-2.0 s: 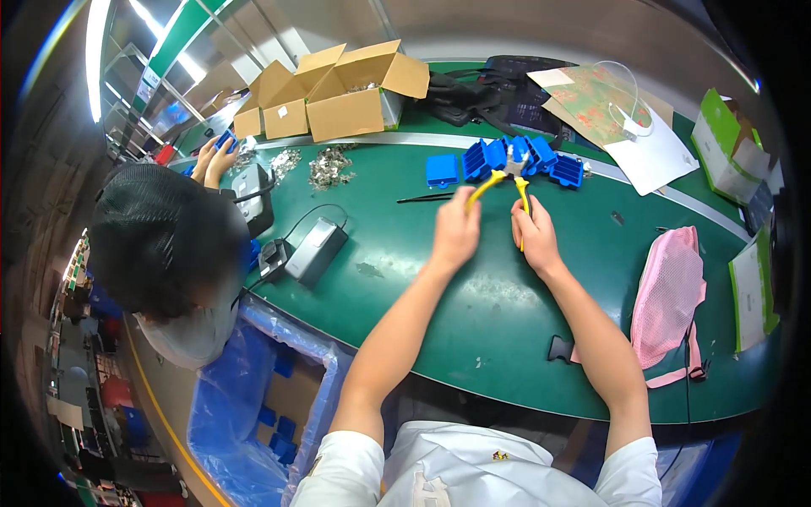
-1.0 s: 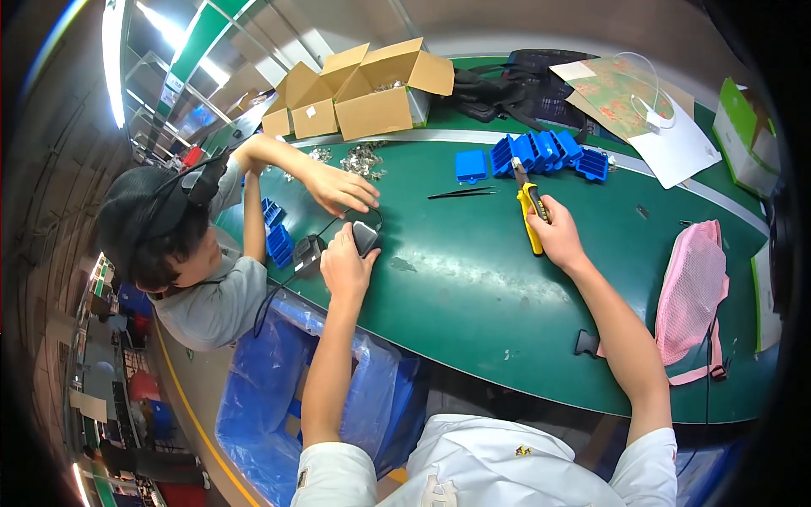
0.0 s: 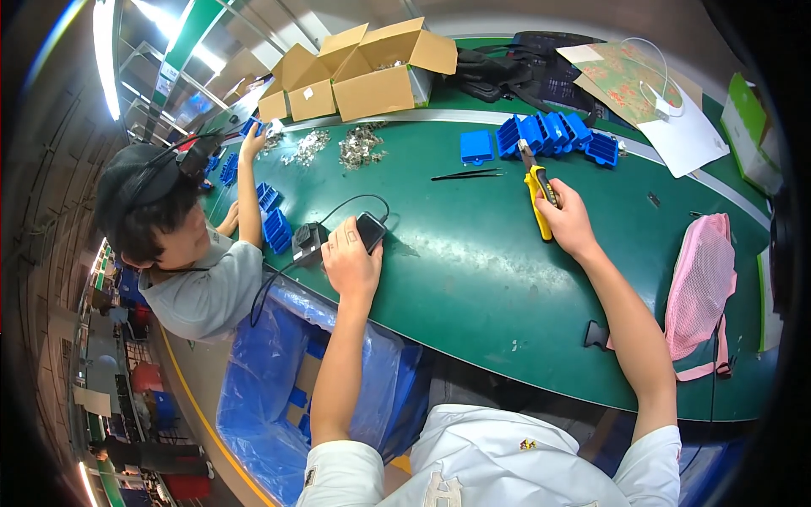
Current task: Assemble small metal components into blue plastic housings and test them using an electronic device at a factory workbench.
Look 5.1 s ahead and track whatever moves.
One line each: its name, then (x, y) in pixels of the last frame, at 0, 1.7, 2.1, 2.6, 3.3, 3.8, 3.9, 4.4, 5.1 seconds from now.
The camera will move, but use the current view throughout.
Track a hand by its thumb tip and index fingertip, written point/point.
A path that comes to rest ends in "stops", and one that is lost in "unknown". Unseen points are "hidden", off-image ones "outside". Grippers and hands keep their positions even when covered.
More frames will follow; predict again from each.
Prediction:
left hand: (377, 243)/(354, 218) (372, 243)/(352, 221) (374, 244)/(354, 225) (376, 243)/(357, 240) (373, 239)/(350, 222) (312, 212)/(316, 212) (287, 210)/(295, 208) (311, 231)/(309, 226) (308, 240)/(305, 234)

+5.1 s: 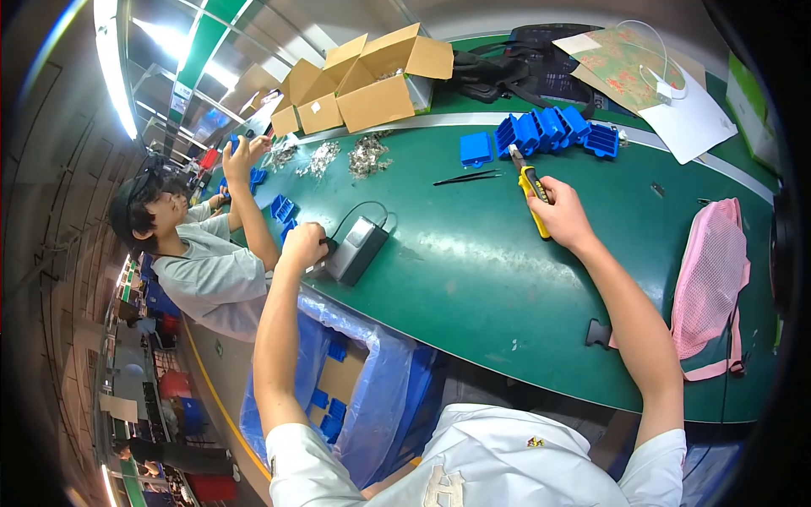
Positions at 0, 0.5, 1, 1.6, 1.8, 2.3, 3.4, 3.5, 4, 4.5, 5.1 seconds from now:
yellow-handled pliers: (530, 184) (530, 183) (530, 184) (532, 183) (531, 184) (532, 184) (540, 187) (527, 184) (496, 211) (490, 234) (490, 234)
grey power bank: (356, 251) (356, 251) (356, 251) (356, 251) (356, 251) (356, 251) (373, 237) (367, 240) (350, 245) (397, 242) (433, 244)
left hand: (323, 248)/(320, 242) (314, 264)/(315, 253) (324, 253)/(323, 241) (331, 275)/(303, 245) (333, 271)/(307, 244) (292, 238)/(313, 258) (385, 222)/(373, 215) (384, 224)/(376, 219) (348, 204)/(343, 213) (371, 217)/(377, 216) (405, 215)/(416, 221)
right hand: (531, 199)/(533, 199) (532, 198)/(535, 199) (533, 200)/(536, 201) (536, 197)/(540, 201) (537, 196)/(541, 200) (537, 197)/(541, 201) (537, 198)/(538, 194) (527, 201)/(529, 195) (504, 239)/(508, 228) (405, 270)/(407, 216) (438, 258)/(431, 216)

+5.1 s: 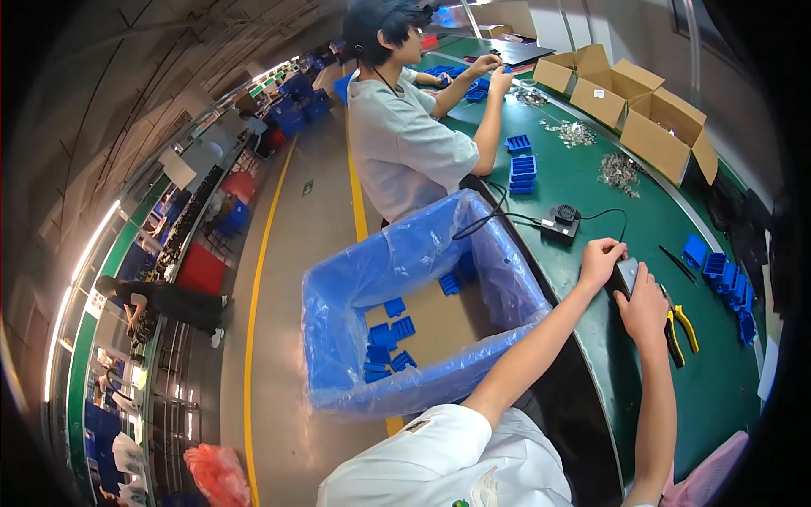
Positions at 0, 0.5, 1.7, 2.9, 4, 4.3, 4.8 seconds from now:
grey power bank: (627, 284) (627, 316) (625, 314) (640, 302) stops
short black cable: (616, 210) (609, 200) (612, 220) (608, 235) (611, 244) stops
left hand: (623, 243)/(624, 254) (609, 227)/(612, 233) (620, 266)/(615, 261) (620, 261)/(622, 256) (626, 276)/(629, 271) stops
right hand: (622, 296)/(644, 265) (621, 328)/(646, 303) (619, 329)/(644, 309) (636, 319)/(661, 287) (640, 327)/(658, 288) stops

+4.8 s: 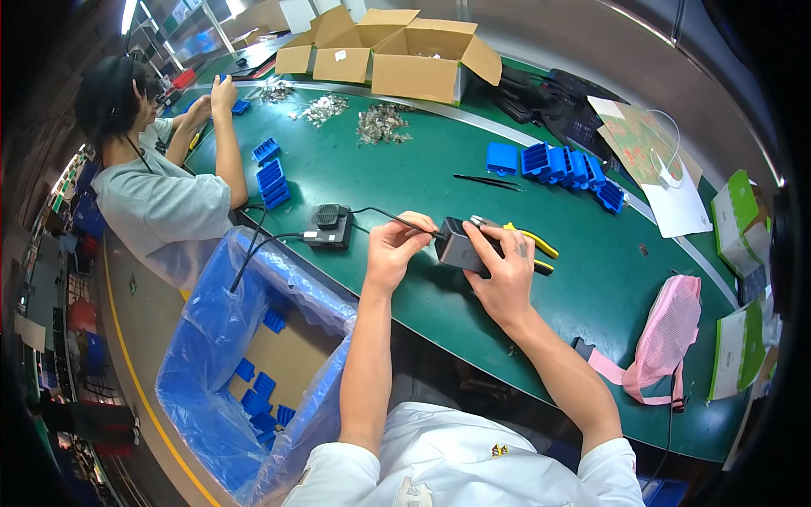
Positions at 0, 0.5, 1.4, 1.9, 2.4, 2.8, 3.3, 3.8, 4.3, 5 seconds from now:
short black cable: (390, 215) (394, 226) (392, 230) (391, 231) (390, 231) (390, 231) (389, 231) (413, 186) (413, 186) (397, 180)
right hand: (475, 270)/(468, 226) (466, 269)/(474, 227) (460, 274)/(467, 234) (461, 275)/(467, 234) (458, 274)/(466, 233) (458, 274)/(467, 233) (463, 272)/(469, 230) (466, 247)/(471, 224) (467, 248)/(470, 223) (457, 260)/(469, 230)

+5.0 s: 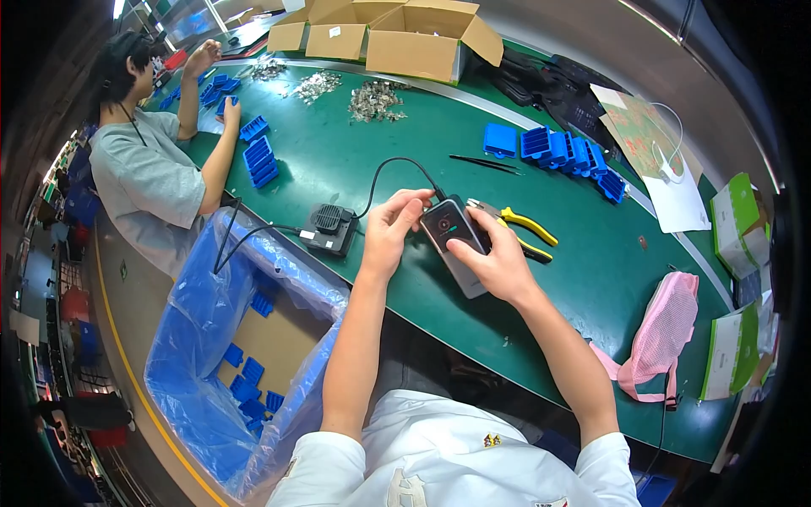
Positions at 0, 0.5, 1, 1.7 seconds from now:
grey power bank: (459, 246) (453, 240) (484, 261) hidden
short black cable: (390, 160) (385, 167) (384, 158) (380, 188)
left hand: (423, 203)/(433, 197) (435, 209)/(439, 209) (426, 192)/(432, 194) (434, 222)/(435, 210)
right hand: (453, 246)/(465, 214) (456, 259)/(471, 217) (473, 265)/(483, 228) unknown

